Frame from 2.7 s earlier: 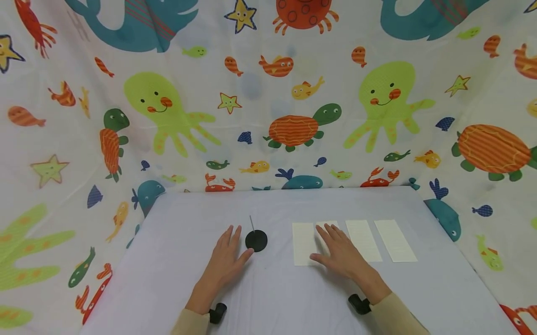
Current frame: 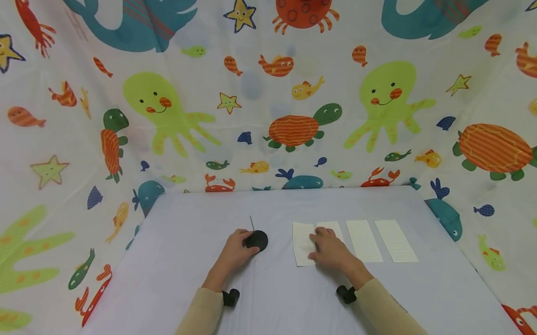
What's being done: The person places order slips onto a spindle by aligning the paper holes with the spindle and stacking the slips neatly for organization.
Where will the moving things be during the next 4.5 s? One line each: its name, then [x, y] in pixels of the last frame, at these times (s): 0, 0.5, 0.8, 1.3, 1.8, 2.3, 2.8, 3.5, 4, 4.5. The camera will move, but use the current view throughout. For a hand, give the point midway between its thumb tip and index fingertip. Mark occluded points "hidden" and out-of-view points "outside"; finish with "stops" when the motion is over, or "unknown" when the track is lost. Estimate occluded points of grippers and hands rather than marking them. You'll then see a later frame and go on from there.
white paper order slip: [304, 244] [303, 245] [300, 245] [299, 246] [300, 247] [297, 244] [292, 238] [289, 232] [286, 228] [281, 227]
right hand: [305, 248] [304, 250] [304, 251] [304, 249] [299, 247] [295, 244] [292, 240] [289, 235] [287, 232] [282, 229]

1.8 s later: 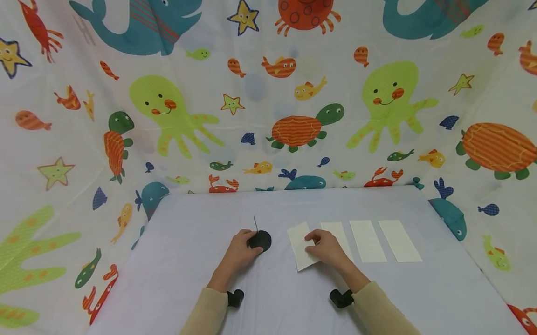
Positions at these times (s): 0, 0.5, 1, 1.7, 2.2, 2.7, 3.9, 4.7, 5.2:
white paper order slip: [303, 247] [300, 243] [295, 238] [293, 232] [290, 228] [285, 227] [272, 227] [266, 229] [265, 229]
left hand: [254, 242] [254, 242] [254, 241] [253, 242] [253, 242] [253, 242] [244, 219] [245, 209] [247, 212]
right hand: [303, 246] [298, 244] [296, 240] [293, 235] [290, 232] [285, 229] [273, 229] [265, 231] [264, 233]

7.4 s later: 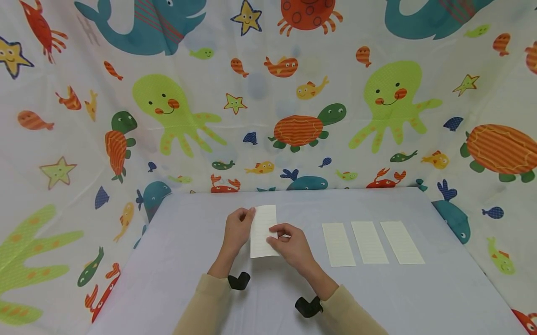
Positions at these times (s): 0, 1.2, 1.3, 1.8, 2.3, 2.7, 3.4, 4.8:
white paper order slip: [264, 231] [267, 249] [267, 250] stops
left hand: [249, 213] [251, 230] [251, 232] [253, 233] [253, 238] [256, 242] stops
right hand: [264, 235] [269, 258] [270, 260] [271, 266] [271, 266] [272, 267] [284, 267] [326, 256]

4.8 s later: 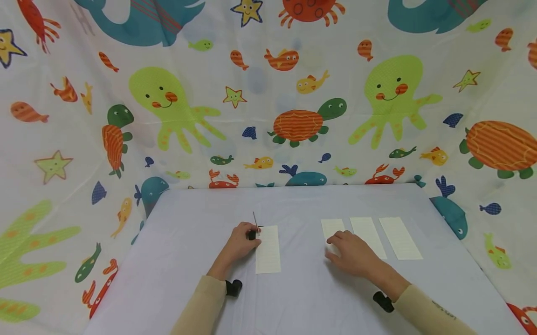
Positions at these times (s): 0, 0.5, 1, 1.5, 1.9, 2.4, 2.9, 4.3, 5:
white paper order slip: [336, 237] [336, 237] [336, 237] [336, 241] [335, 242] [334, 243] [330, 243] [306, 240] [299, 237]
right hand: [325, 251] [334, 241] [336, 240] [337, 243] [336, 243] [334, 239] [331, 240] [307, 238] [300, 233]

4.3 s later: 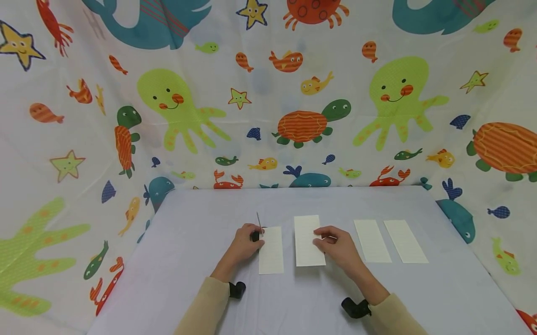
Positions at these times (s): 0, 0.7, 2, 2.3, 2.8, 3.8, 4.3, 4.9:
white paper order slip: [309, 240] [302, 236] [285, 228] [279, 227] [272, 225] [266, 229] stops
left hand: [258, 238] [258, 239] [249, 223] [247, 213] [249, 204] [248, 207] stops
right hand: [310, 238] [303, 234] [287, 226] [281, 225] [273, 222] [267, 225] stops

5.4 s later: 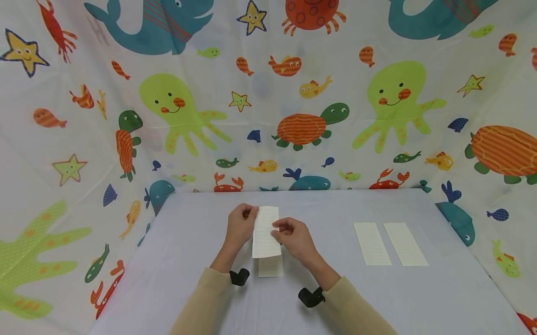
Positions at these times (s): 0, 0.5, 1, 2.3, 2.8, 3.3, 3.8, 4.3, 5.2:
white paper order slip: [267, 232] [267, 232] [266, 232] [269, 245] [269, 249] stops
left hand: [252, 210] [252, 210] [252, 210] [253, 224] [254, 228] [255, 231] [254, 233] [255, 232] [258, 239]
right hand: [268, 230] [268, 230] [268, 231] [270, 245] [272, 251] stops

